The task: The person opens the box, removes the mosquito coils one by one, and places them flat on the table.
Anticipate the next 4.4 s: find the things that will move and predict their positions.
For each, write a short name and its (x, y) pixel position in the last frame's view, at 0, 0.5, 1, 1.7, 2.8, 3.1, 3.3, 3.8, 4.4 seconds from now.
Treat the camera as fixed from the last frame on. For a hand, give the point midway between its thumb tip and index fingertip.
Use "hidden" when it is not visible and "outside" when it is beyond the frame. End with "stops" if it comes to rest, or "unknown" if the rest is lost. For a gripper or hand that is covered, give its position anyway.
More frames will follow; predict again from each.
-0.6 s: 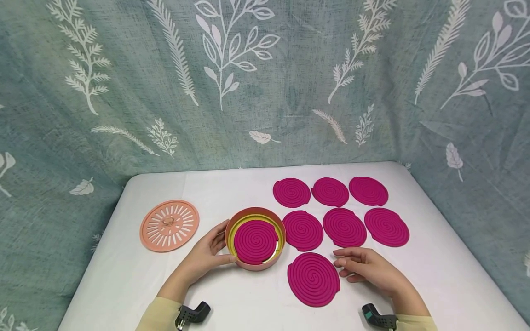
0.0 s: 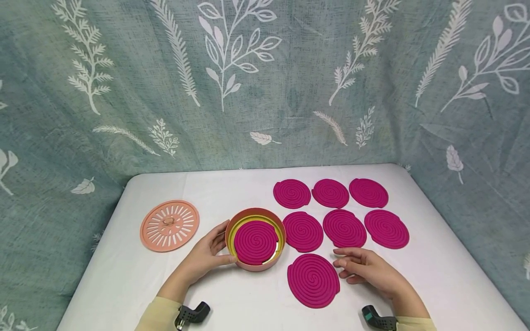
right hand: (341, 254) (340, 239) (318, 215) (273, 212) (254, 221) (255, 218) (257, 214) (260, 209) (264, 207)

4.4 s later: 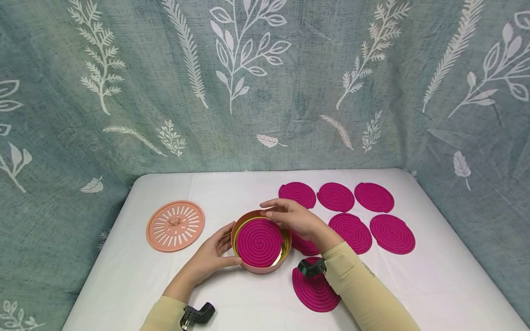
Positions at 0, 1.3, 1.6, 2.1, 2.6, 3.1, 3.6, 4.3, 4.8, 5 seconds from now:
magenta spiral mosquito coil: (259, 243) (265, 244) (264, 243) (266, 235) (270, 231) (283, 231) (303, 236) (330, 245) (344, 254) (349, 258)
right hand: (270, 209) (271, 226) (271, 225) (276, 217) (283, 215) (297, 215) (317, 220) (343, 230) (357, 238) (362, 241)

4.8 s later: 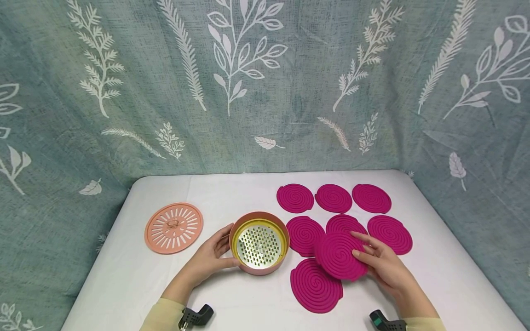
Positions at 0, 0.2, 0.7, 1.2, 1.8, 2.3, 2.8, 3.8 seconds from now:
magenta spiral mosquito coil: (342, 255) (347, 258) (362, 269) (369, 278) stops
right hand: (355, 239) (359, 242) (374, 250) (381, 259) (385, 263) (390, 260) (394, 260) (397, 260)

